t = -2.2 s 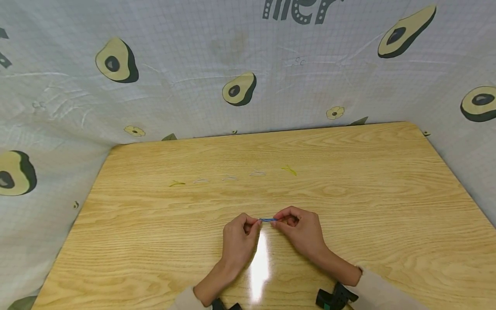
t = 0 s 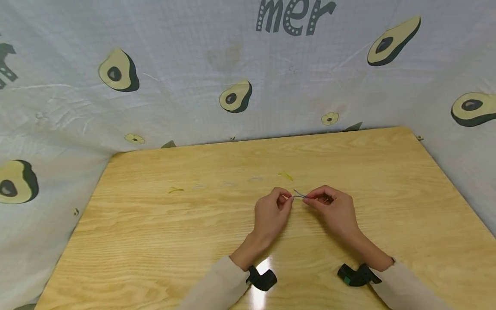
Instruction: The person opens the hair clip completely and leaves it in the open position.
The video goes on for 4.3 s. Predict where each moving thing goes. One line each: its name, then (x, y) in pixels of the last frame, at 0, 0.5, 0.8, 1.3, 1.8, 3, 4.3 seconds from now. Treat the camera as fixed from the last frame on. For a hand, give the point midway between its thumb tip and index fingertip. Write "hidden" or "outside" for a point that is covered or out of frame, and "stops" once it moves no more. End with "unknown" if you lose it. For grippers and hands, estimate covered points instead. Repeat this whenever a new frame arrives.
blue hair clip: (300, 195) (311, 188) (316, 184) (321, 180) (322, 179) (326, 177) (326, 176)
left hand: (288, 198) (300, 189) (304, 185) (310, 183) (312, 183) (315, 178) (315, 177)
right hand: (303, 198) (314, 190) (319, 185) (323, 181) (324, 179) (328, 176) (327, 176)

